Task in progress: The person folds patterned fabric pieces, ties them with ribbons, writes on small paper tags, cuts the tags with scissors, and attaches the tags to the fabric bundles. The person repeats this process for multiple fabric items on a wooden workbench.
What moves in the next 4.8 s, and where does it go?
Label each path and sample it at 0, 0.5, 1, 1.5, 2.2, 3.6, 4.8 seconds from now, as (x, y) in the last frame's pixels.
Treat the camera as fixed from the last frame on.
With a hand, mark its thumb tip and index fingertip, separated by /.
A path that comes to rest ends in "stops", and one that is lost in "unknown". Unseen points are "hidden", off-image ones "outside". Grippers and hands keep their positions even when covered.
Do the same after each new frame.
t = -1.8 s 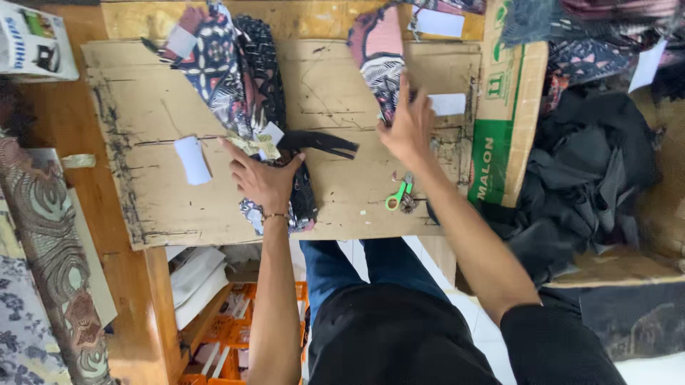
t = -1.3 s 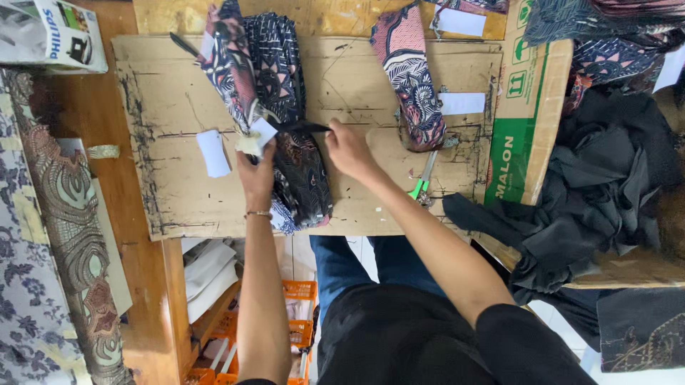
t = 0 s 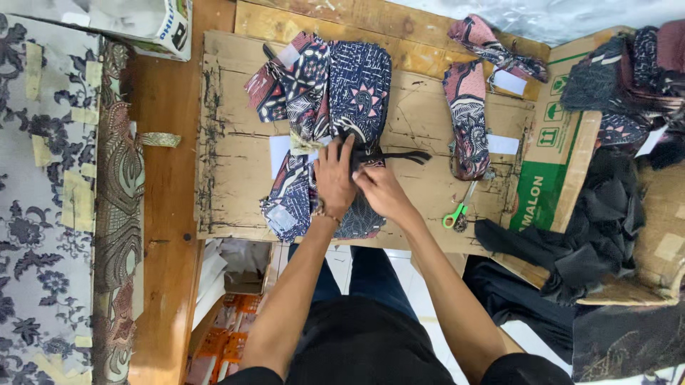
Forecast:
black fabric ribbon: (369, 157) (367, 142) (372, 151) (363, 158) (361, 165) (350, 157) (425, 133)
left hand: (358, 164)/(351, 130) (361, 152)/(343, 119) (356, 150)/(353, 116) (360, 147)/(359, 122) (361, 147)/(362, 139) (365, 148)/(362, 144) (315, 236)/(318, 243)
right hand: (357, 173)/(363, 180) (378, 156)/(380, 134) (368, 170)/(377, 181) (386, 159)/(383, 132) (401, 165)/(394, 152) (368, 144)/(379, 153) (353, 169)/(361, 151)

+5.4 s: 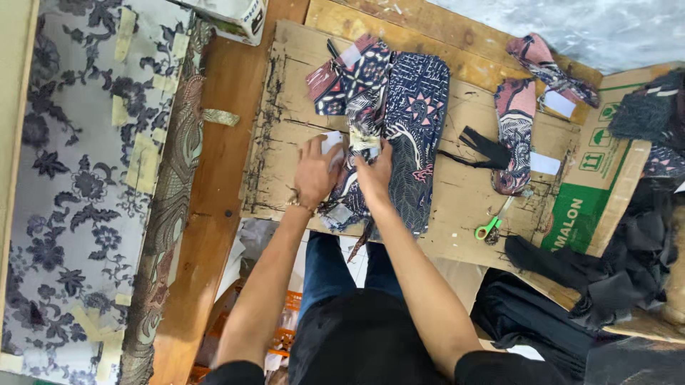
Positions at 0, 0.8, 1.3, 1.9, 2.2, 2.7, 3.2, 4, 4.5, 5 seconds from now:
black fabric ribbon: (476, 156) (476, 156) (476, 156) (483, 163) (462, 158) (452, 167) (448, 162) (411, 154) (411, 164) (416, 153)
patterned fabric bundle with cream tie: (362, 134) (417, 145) (421, 149) (428, 141) (414, 138) stops
left hand: (337, 160)/(337, 143) (447, 94)/(459, 92) (459, 126)/(423, 104) (453, 157)/(450, 141) (432, 158)/(431, 151) (388, 185)/(378, 172) (364, 148)/(363, 154) (417, 158)/(435, 173) (417, 167)/(421, 170) (406, 163)/(416, 162)
right hand: (358, 158)/(380, 139) (434, 199)/(454, 163) (443, 187)/(479, 160) (484, 177)/(502, 155) (493, 171)/(497, 162) (504, 180)/(507, 181) (494, 176)/(503, 181) (419, 119)/(422, 140) (422, 137)/(448, 142) (466, 124)/(470, 129)

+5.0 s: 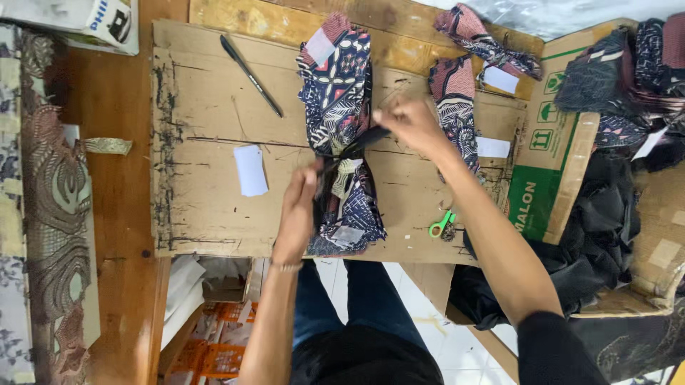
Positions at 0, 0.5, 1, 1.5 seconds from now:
black fabric ribbon: (348, 150) (353, 162) (329, 150) (349, 133)
left hand: (309, 179)/(323, 174) (357, 161)/(362, 151) (353, 149)/(344, 135) (343, 156)/(354, 130)
right hand: (377, 119)/(384, 124) (369, 144)/(364, 158) (361, 147)/(346, 111) (356, 151)/(349, 136)

